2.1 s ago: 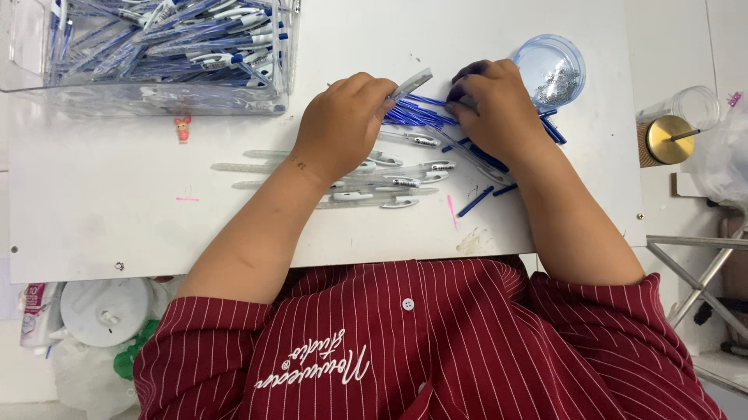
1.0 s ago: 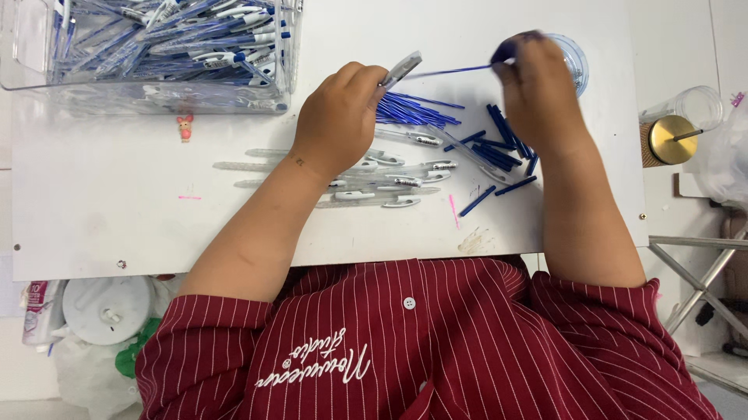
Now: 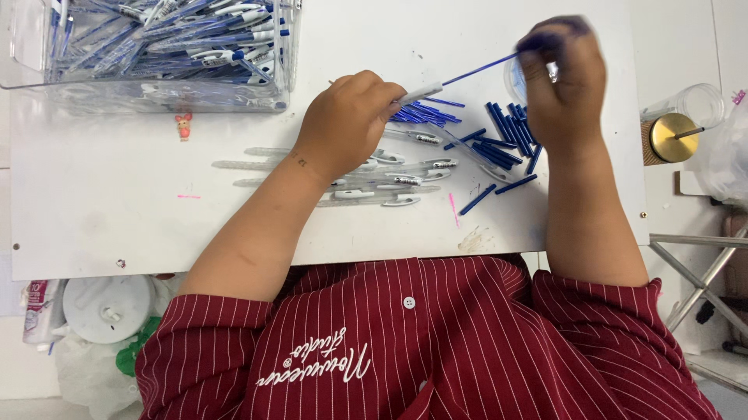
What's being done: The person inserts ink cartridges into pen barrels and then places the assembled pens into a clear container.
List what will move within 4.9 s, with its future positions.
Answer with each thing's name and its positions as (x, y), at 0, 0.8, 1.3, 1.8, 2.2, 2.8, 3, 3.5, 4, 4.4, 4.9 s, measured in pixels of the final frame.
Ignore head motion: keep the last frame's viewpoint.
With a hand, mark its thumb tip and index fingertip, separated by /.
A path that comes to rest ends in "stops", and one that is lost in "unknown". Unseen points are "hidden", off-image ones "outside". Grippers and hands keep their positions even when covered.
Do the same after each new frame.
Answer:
clear pen barrel with white clip: (404, 100) (400, 87) (401, 88) (404, 93) (407, 96) (413, 106) (416, 112) (414, 97) (414, 105) (416, 107) hidden
thin blue ink cartridge: (479, 69) (430, 68) (436, 69) hidden hidden hidden hidden hidden hidden hidden hidden
dark blue pen plunger: hidden (459, 139) (468, 75) (459, 81) (464, 79) (466, 95) (460, 103) (467, 80) (461, 91) (459, 98) hidden
left hand: (390, 107)/(398, 102) (387, 98)/(390, 92) (388, 98)/(393, 93) (389, 104)/(399, 96) (391, 104)/(401, 98) (399, 112)/(411, 104) (402, 118)/(413, 109) (399, 105)/(409, 99) (400, 111)/(410, 107) (402, 116)/(413, 111) (191, 9)/outside
right hand: (527, 48)/(525, 46) (477, 139)/(460, 128) (488, 81)/(481, 71) (480, 81)/(473, 78) (488, 77)/(480, 72) (466, 96)/(471, 87) (455, 105)/(456, 100) (476, 81)/(473, 80) (466, 93)/(459, 91) (466, 100)/(461, 101) (545, 36)/(546, 4)

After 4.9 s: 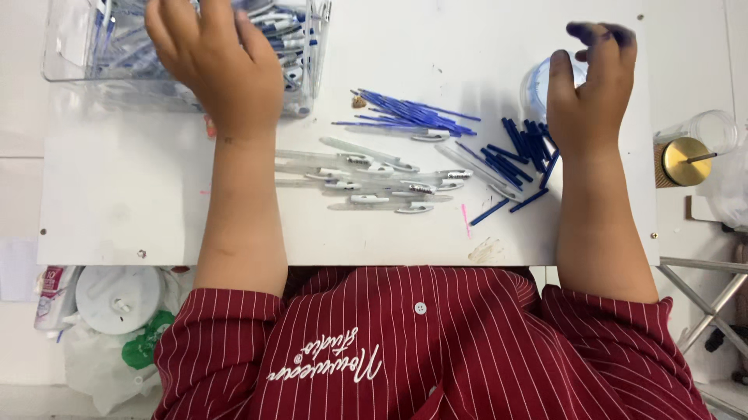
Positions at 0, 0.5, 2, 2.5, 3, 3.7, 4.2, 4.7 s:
clear pen barrel with white clip: (414, 135) (420, 132) (426, 100) (431, 108) (433, 102) (432, 95) (418, 80) (408, 73)
thin blue ink cartridge: hidden hidden hidden hidden hidden hidden (442, 112) (494, 72)
left hand: (234, 17)/outside (407, 138)/(408, 129) (407, 104)/(415, 102) (410, 107)/(419, 107) (409, 106)/(419, 103) (419, 105)/(420, 98) (405, 91)/(403, 86) (391, 86)/(394, 72)
right hand: (566, 56)/(569, 27) (560, 62)/(562, 52) (485, 98)/(495, 82) (480, 101)/(489, 88) (490, 95)/(502, 86) (476, 104)/(474, 87) (483, 122)/(477, 106) (547, 72)/(540, 62)

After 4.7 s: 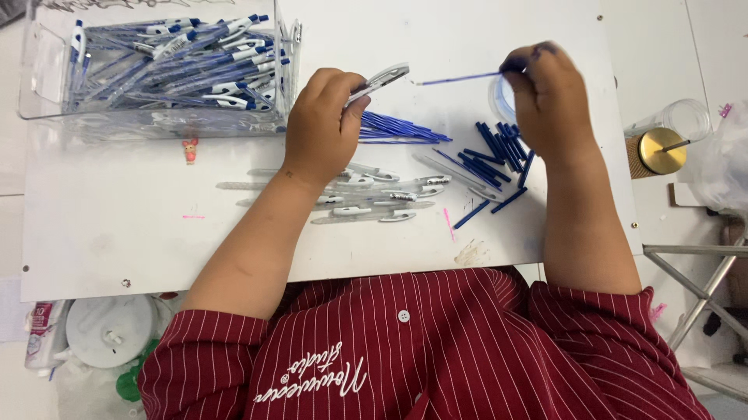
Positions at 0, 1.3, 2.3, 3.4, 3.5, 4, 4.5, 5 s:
clear pen barrel with white clip: (374, 84) (390, 103) (394, 103) (407, 120) (406, 125) (403, 114) (412, 127) (330, 37)
dark blue pen plunger: hidden hidden (462, 120) (452, 115) (444, 121) (453, 104) (450, 119) (373, 19)
left hand: (360, 98)/(362, 85) (373, 112)/(380, 104) (386, 115)/(383, 110) (394, 127)/(397, 120) (396, 131)/(400, 124) (391, 122)/(393, 117) (400, 133)/(399, 133) (308, 44)/(307, 44)
right hand: (513, 75)/(505, 66) (487, 82)/(482, 79) (471, 122)/(471, 119) (452, 111)/(454, 106) (444, 115)/(445, 112) (461, 104)/(459, 104) (451, 102)/(451, 132) (525, 55)/(514, 42)

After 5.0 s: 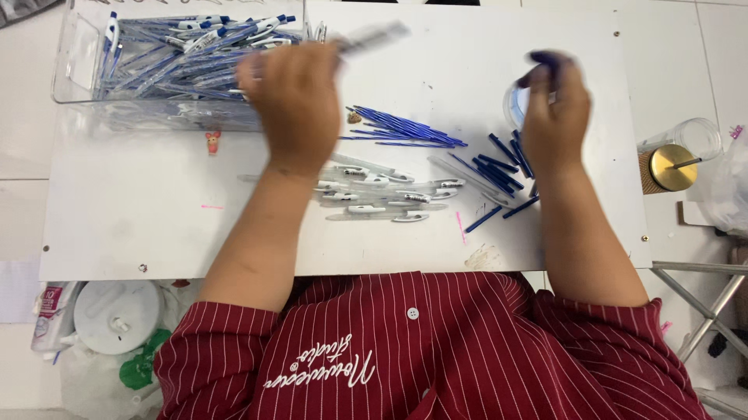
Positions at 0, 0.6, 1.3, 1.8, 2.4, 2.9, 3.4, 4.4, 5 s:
clear pen barrel with white clip: (322, 60) (322, 60) (322, 60) (322, 60) (360, 101) (389, 102) (421, 105) (419, 103) (410, 101)
thin blue ink cartridge: hidden hidden hidden hidden hidden hidden hidden (425, 136) (471, 92)
left hand: (336, 49)/(335, 50) (263, 40)/(262, 11) (380, 117)/(364, 74) (374, 116)/(350, 82) (346, 119)/(346, 123) (366, 116)/(371, 113) (391, 115)/(405, 108) (394, 112)/(401, 108) (379, 112)/(399, 102)
right hand: (542, 68)/(531, 56) (555, 65)/(559, 54) (562, 65)/(576, 45) (552, 71)/(567, 50) (547, 91)/(551, 79) (513, 104)/(512, 87) (522, 78)/(528, 73) (447, 145)/(441, 132) (527, 84)/(518, 81)

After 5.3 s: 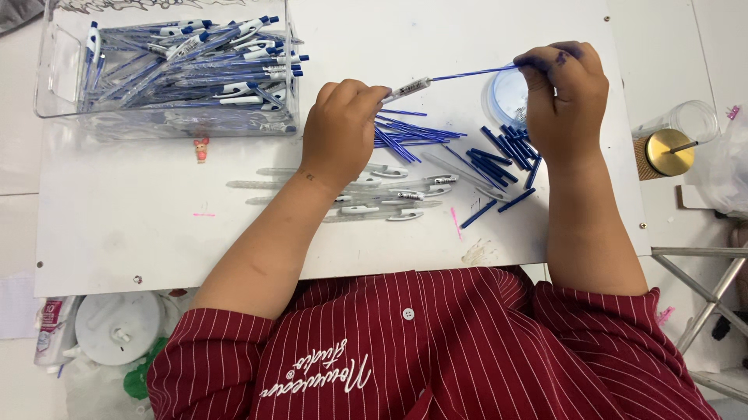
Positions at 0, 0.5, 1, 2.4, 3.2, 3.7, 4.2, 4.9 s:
clear pen barrel with white clip: (395, 94) (405, 104) (393, 90) (408, 102) (417, 118) (416, 117) (302, 30) hidden
thin blue ink cartridge: (473, 72) (460, 93) hidden hidden hidden hidden hidden hidden
dark blue pen plunger: hidden hidden (488, 132) (469, 84) (454, 114) (458, 110) (347, 13) hidden
left hand: (364, 108)/(386, 92) (381, 114)/(392, 106) (381, 109)/(382, 101) (390, 115)/(396, 106) (405, 120)/(407, 122) (399, 119)/(405, 122) (269, 52)/(281, 33) (387, 162)/(383, 153)
right hand: (533, 66)/(521, 59) (463, 104)/(471, 68) (491, 141)/(492, 133) (489, 87)/(487, 89) (463, 104)/(453, 112) (458, 105)/(446, 94) (539, 60)/(531, 27) (523, 72)/(519, 57)

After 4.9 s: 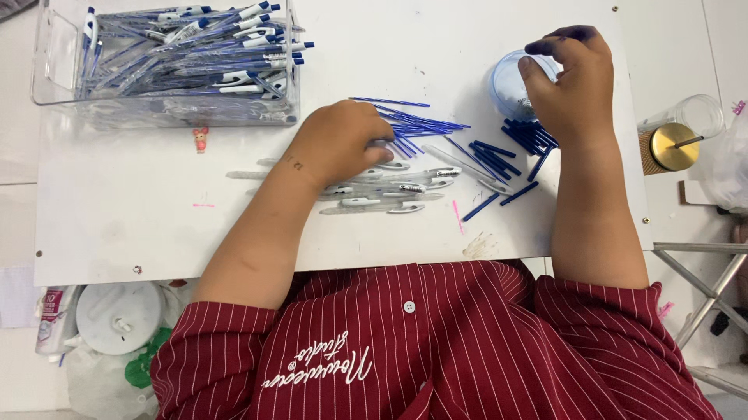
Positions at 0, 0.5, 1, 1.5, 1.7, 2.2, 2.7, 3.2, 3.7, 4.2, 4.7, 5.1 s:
clear pen barrel with white clip: (381, 163) (383, 154) (388, 151) (391, 151) (392, 153) (396, 148) (399, 140) (396, 140) (397, 132) (408, 118) (406, 113) (396, 111)
small metal spring: hidden hidden hidden hidden hidden hidden hidden hidden (497, 74) (445, 107) hidden hidden
left hand: (388, 155)/(385, 146) (379, 148)/(375, 156) (385, 154)/(373, 156) (389, 154)/(378, 152) (388, 157)/(380, 153) (392, 153)/(384, 150) (395, 144)/(386, 140) (395, 147)/(383, 141) (401, 141)/(389, 135) (404, 128)/(403, 112) (403, 122)/(400, 109) (402, 116)/(397, 105)
right hand: (527, 64)/(523, 49) (528, 89)/(525, 81) (527, 91)/(531, 86) (529, 64)/(529, 67) (526, 74)/(526, 70) (529, 77)/(521, 65) (524, 76)/(513, 72) (514, 90)/(507, 82) (511, 82)/(494, 71) (457, 109)/(453, 99) (441, 119)/(442, 91) (437, 134)/(432, 120)

